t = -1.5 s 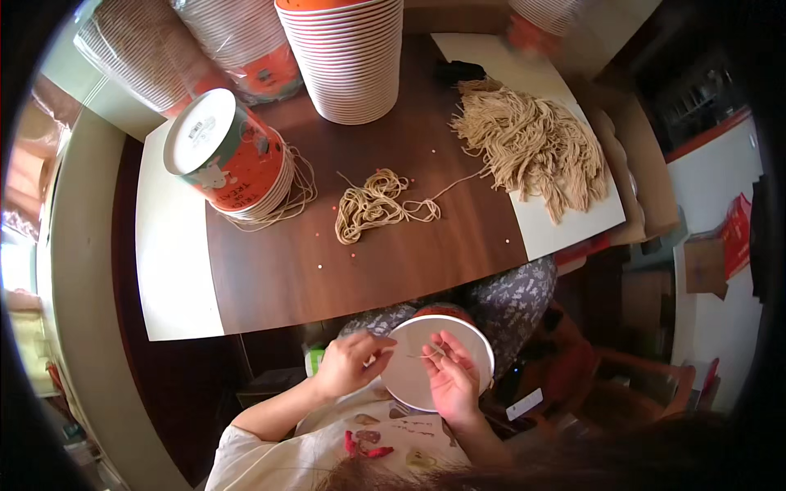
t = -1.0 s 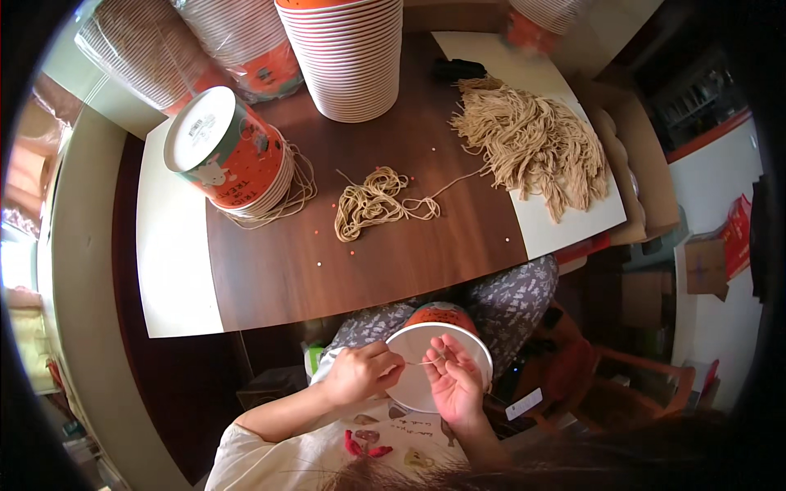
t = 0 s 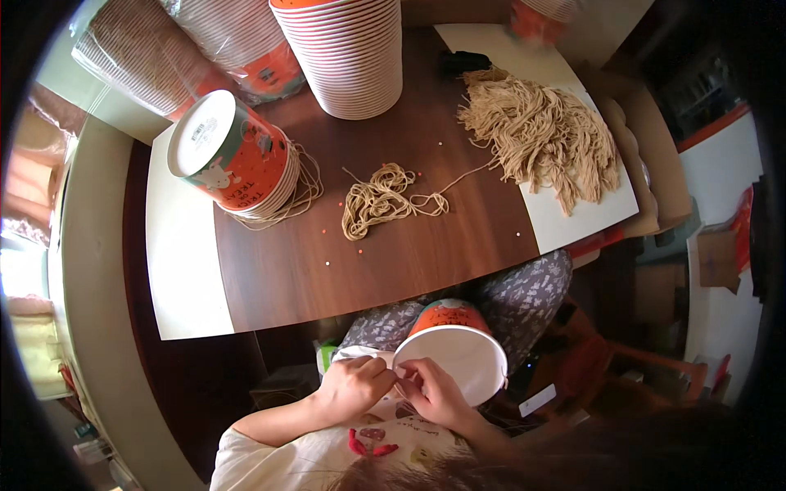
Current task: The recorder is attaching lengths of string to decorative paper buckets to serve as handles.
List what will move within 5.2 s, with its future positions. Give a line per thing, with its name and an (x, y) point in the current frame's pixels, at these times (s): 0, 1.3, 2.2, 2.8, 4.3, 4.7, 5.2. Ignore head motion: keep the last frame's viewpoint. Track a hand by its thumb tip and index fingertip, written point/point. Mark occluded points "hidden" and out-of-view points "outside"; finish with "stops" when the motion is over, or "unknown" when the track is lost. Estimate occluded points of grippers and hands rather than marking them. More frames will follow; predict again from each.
orange Halloween paper bucket: (450, 352) (449, 352) (466, 332) (465, 343) (467, 332) stops
length of tan string: (399, 377) (394, 371) (436, 347) (446, 318) (433, 344) stops
left hand: (384, 388)/(386, 380) (385, 374)/(392, 364) (400, 337)/(405, 334) (434, 332)/(442, 330) (434, 340)/(435, 319) (421, 352)/(423, 340) (424, 346)/(428, 337)
right hand: (403, 385)/(403, 368) (403, 370)/(407, 366) (449, 356)/(448, 347) (460, 308)/(459, 301) (430, 349)/(439, 344) (441, 346)/(445, 345) (438, 350)/(444, 348)

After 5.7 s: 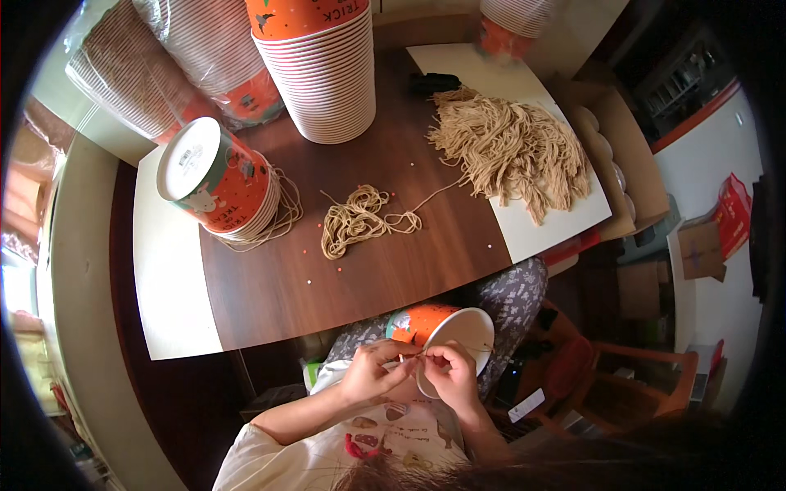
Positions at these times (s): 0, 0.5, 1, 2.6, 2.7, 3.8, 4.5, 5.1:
length of tan string: (419, 355) (419, 354) (418, 358) (428, 362) (428, 362) (437, 367) stops
left hand: (411, 361)/(415, 350) (413, 355)/(415, 349) (409, 356)/(415, 355) (408, 367)/(425, 359) (410, 368)/(425, 359) (425, 371)/(426, 362) (431, 366)/(433, 360) (431, 365)/(433, 359)
right hand: (421, 358)/(427, 353) (421, 359)/(427, 354) (424, 362)/(429, 358) (436, 358)/(441, 355) (436, 358)/(441, 356) (440, 367)/(444, 363) stops

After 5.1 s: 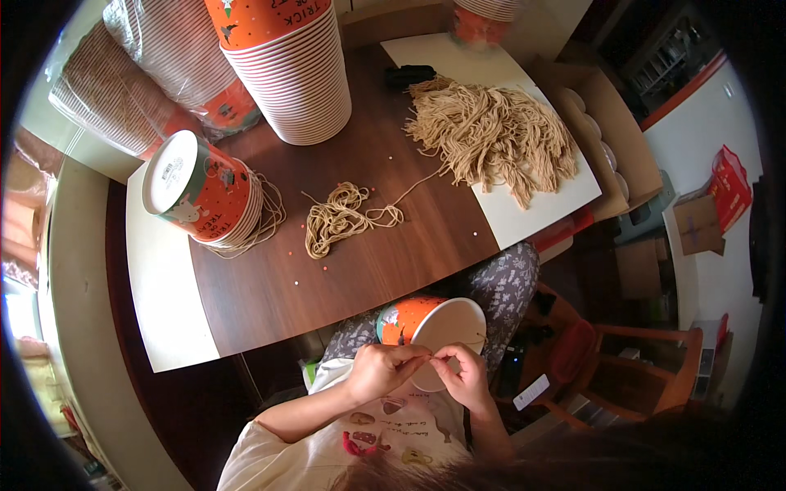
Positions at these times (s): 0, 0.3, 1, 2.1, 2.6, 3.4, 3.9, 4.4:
length of tan string: (431, 357) (429, 359) (428, 363) (431, 359) (433, 358) (429, 375) (422, 364) (410, 368)
left hand: (423, 358)/(425, 352) (419, 362)/(423, 352) (421, 366)/(417, 360) (417, 362)/(419, 351) (423, 365)/(425, 355) (403, 361)/(400, 358) (395, 362)/(396, 356) (403, 363)/(404, 352)
right hand: (432, 360)/(437, 354) (434, 360)/(438, 355) (433, 365)/(436, 360) (442, 357)/(443, 352) (441, 358)/(448, 348) (460, 388)/(475, 389) (435, 382)/(446, 348) (411, 373)/(421, 365)

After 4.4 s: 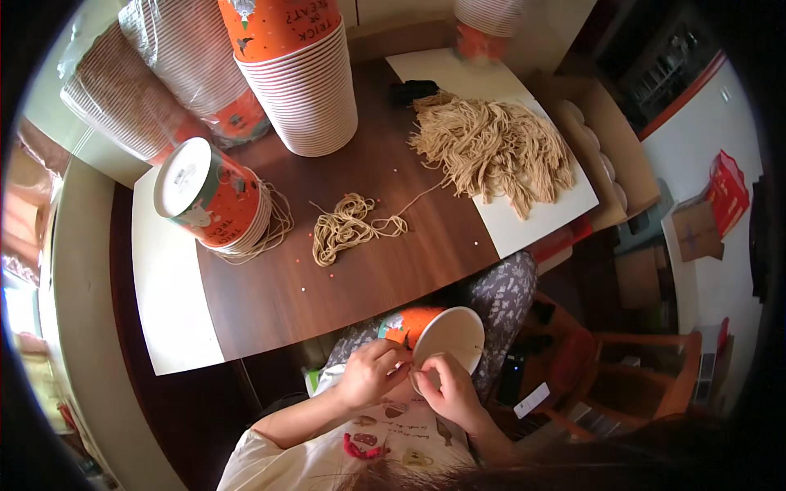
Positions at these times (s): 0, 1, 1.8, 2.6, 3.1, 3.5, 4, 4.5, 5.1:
orange Halloween paper bucket: (435, 340) (435, 341) (435, 342) (438, 344) (290, 203) (155, 123) (198, 148) (200, 160) (174, 172)
length of tan string: (413, 372) (411, 367) (413, 378) (408, 397) (347, 362) (215, 206) (231, 215) (234, 254) (233, 265)
left hand: (406, 368)/(408, 357) (406, 370)/(405, 360) (407, 370)/(408, 361) (403, 357)/(391, 358) (227, 284)/(223, 279) (148, 203)/(143, 205) (171, 201)/(168, 206) (188, 215)/(185, 213) (161, 182)/(131, 160)
right hand: (414, 377)/(424, 369) (408, 382)/(415, 368) (416, 383)/(419, 379) (419, 420)/(426, 413) (395, 397)/(400, 396) (240, 205)/(242, 197) (243, 219)/(247, 215) (250, 252)/(249, 249) (247, 262)/(249, 263)

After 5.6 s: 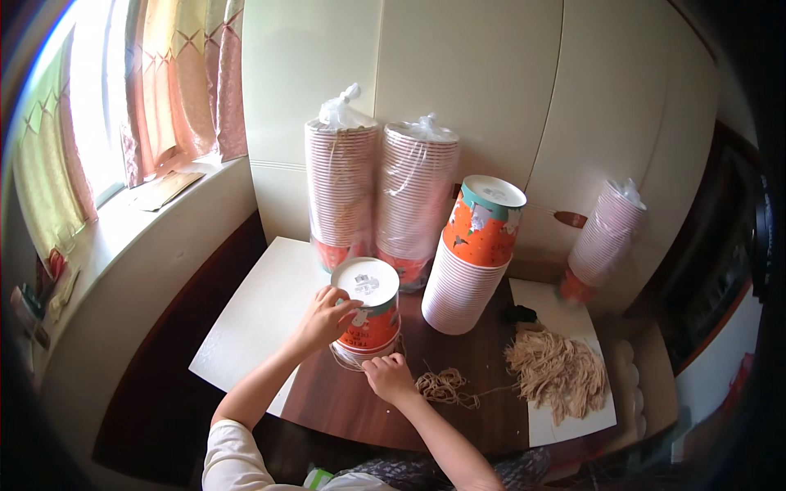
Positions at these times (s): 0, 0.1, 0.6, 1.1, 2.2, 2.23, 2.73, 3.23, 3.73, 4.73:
length of tan string: (359, 366) (361, 367) (390, 358) (396, 349) (398, 339) (399, 339) (402, 341) (413, 344) (415, 341) hidden
orange Halloween paper bucket: (485, 221) (485, 221) (485, 221) (485, 221) (485, 221) (485, 221) (485, 221) (485, 221) (485, 221) (497, 199)
left hand: (353, 316)/(361, 304) (352, 319)/(361, 307) (353, 321)/(359, 313) (356, 323)/(357, 314) (376, 324)/(386, 308) (376, 324)/(386, 308) (383, 335)/(392, 321) (409, 341)/(405, 339) (410, 339)/(407, 337) (493, 184)/(488, 171)
right hand: (368, 370)/(371, 369) (369, 374)/(373, 370) (384, 376)/(394, 358) (391, 354)/(399, 337) (401, 337)/(403, 338) (402, 337)/(403, 338) (406, 341)/(408, 337) (411, 344)/(416, 340) (413, 345)/(419, 341) (475, 450)/(483, 441)

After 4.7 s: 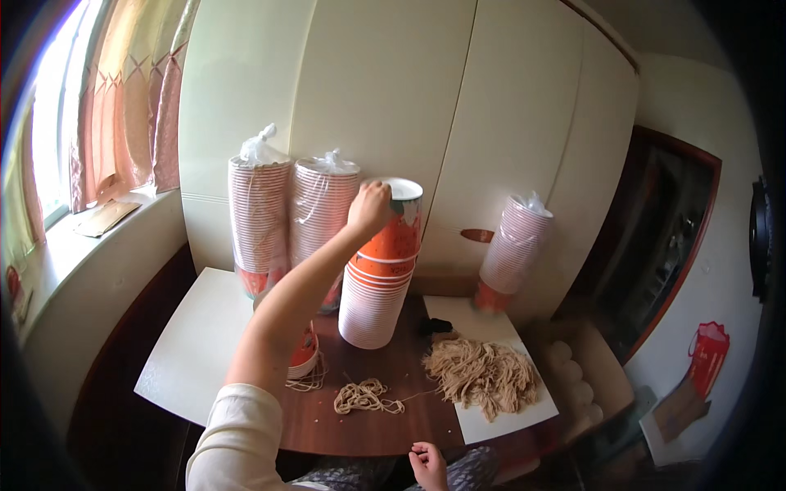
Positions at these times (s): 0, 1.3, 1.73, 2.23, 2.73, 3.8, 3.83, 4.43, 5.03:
orange Halloween paper bucket: (393, 221) outside outside (396, 484) (396, 484) (396, 484) (396, 484) (405, 490) outside
length of tan string: hidden hidden (397, 408) (412, 371) (366, 467) (389, 460) (390, 460) (371, 469) (360, 472)
left hand: (389, 209)/(383, 198) outside/(342, 490) (388, 408)/(396, 405) (405, 367)/(401, 372) (370, 481)/(372, 475) (388, 464)/(392, 452) (392, 460)/(395, 448) (374, 472)/(375, 465) (362, 476)/(363, 470)
right hand: (410, 452)/(417, 443) outside/(428, 485) outside/(435, 477) (438, 483)/(449, 469) (406, 468)/(400, 464) (414, 472)/(403, 473) (411, 472)/(400, 472) (386, 475)/(386, 475) (372, 475)/(370, 475)

